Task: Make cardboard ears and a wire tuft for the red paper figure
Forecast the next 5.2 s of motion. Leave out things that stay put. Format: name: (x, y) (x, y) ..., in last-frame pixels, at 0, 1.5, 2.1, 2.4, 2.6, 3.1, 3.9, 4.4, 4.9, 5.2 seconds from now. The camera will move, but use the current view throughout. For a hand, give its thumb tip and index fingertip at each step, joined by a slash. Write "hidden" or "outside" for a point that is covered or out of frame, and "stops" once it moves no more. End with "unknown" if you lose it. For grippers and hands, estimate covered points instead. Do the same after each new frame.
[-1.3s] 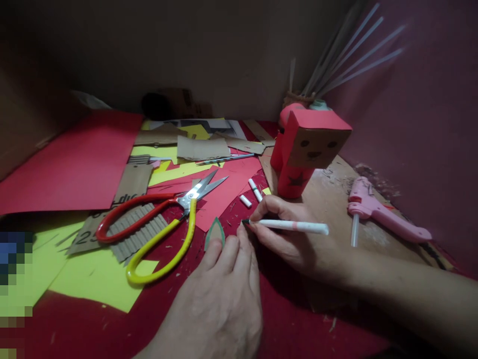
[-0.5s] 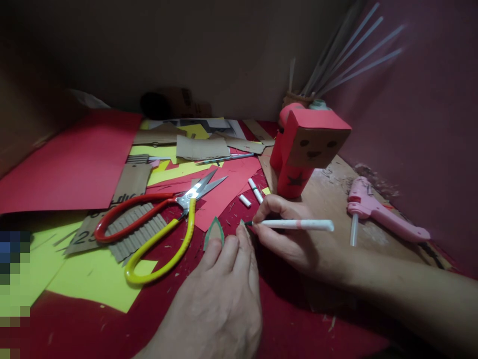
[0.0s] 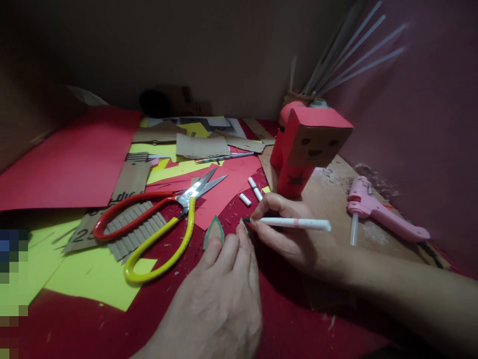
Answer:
white marker pen with green tip: (290, 222) (294, 223) (295, 224) (293, 226) (297, 223) (298, 224) (298, 228) (297, 227) (297, 227) (302, 226)
right hand: (256, 225)/(259, 225) (261, 227)/(263, 230) (263, 228)/(265, 231) (260, 230)/(262, 232) (265, 230)/(268, 233) (265, 233)/(267, 234) (261, 230)/(260, 230) (262, 228)/(263, 232) (265, 228)/(263, 233) (268, 227)/(266, 231)

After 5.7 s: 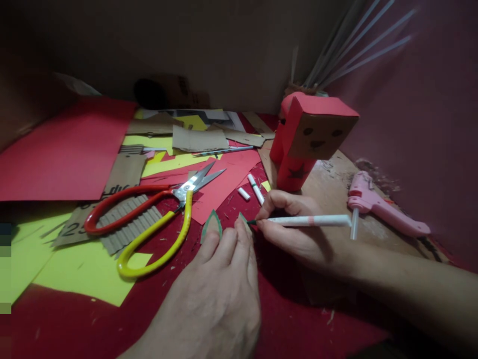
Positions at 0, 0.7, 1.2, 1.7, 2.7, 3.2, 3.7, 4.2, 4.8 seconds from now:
white marker pen with green tip: (299, 220) (296, 220) (297, 218) (296, 220) (303, 222) (304, 222) (306, 220) (308, 229) (307, 227)
left hand: (247, 276)/(253, 237) (248, 272)/(254, 233) (246, 273)/(253, 234) (248, 272)/(254, 233) (244, 271)/(256, 235) (238, 273)/(254, 237) (247, 272)/(254, 237) stops

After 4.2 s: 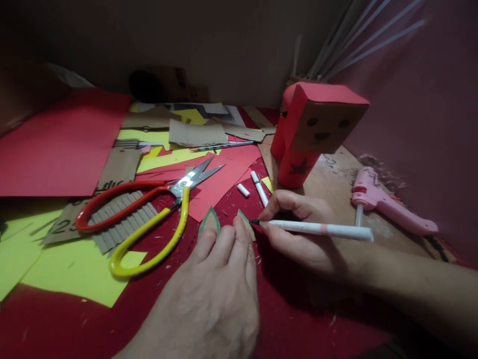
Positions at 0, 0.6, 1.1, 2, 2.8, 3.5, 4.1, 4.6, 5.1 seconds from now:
white marker pen with green tip: (311, 227) (309, 225) (307, 227) (310, 228) (306, 222) (311, 224) stops
left hand: (247, 274)/(252, 236) (245, 274)/(252, 236) (242, 275)/(253, 237) (241, 273)/(250, 238) (235, 277)/(254, 238) (239, 272)/(251, 235) (243, 272)/(253, 235) stops

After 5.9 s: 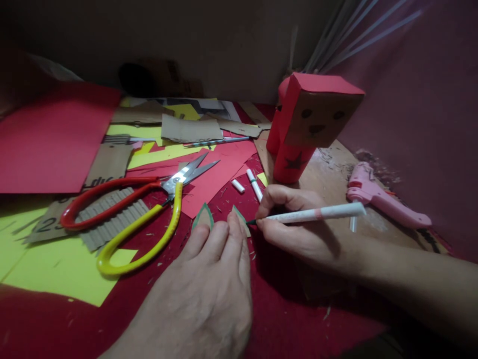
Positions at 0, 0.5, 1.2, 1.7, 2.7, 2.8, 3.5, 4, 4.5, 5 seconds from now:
left hand: (234, 271)/(245, 232) (234, 267)/(245, 231) (232, 272)/(247, 233) (231, 271)/(243, 235) (233, 248)/(242, 233) unknown

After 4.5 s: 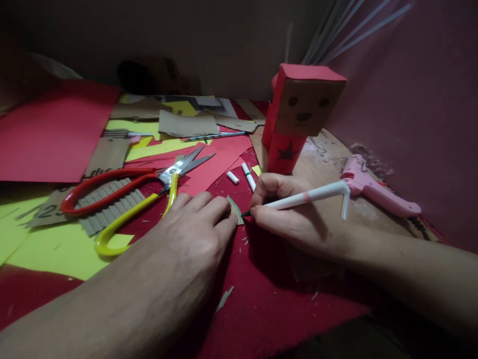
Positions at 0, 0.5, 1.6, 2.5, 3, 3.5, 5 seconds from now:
white marker pen with green tip: (295, 200) (295, 199) (295, 202) (296, 203) (295, 202) (297, 198) (299, 215)
left hand: (228, 232)/(245, 223) (233, 242)/(248, 221) (227, 230)/(234, 225) (229, 229)/(235, 221) (227, 244)/(247, 228) unknown
right hand: (253, 215)/(257, 214) (253, 212)/(257, 210) (255, 221)/(260, 222) (254, 221)/(259, 222) (255, 221)/(260, 221) (255, 218)/(259, 218) (252, 220)/(234, 197)

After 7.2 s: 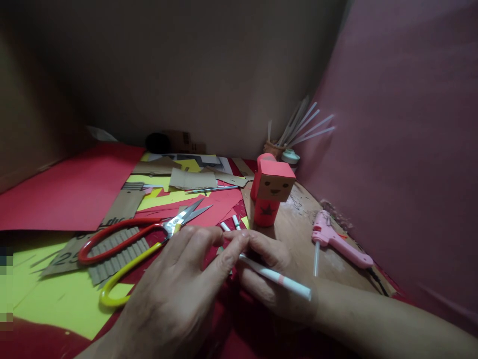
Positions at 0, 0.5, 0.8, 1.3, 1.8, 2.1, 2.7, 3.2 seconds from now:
white marker pen with green tip: (270, 274) (270, 275) (270, 276) (276, 249) (275, 245) (275, 247) (273, 258) (274, 256)
right hand: (241, 269)/(231, 257) (241, 270)/(224, 242) (241, 271)/(227, 256) (245, 250)/(243, 243) (246, 256)/(251, 254) (246, 261)/(248, 257) (244, 271)/(245, 268) (245, 267)/(245, 266)

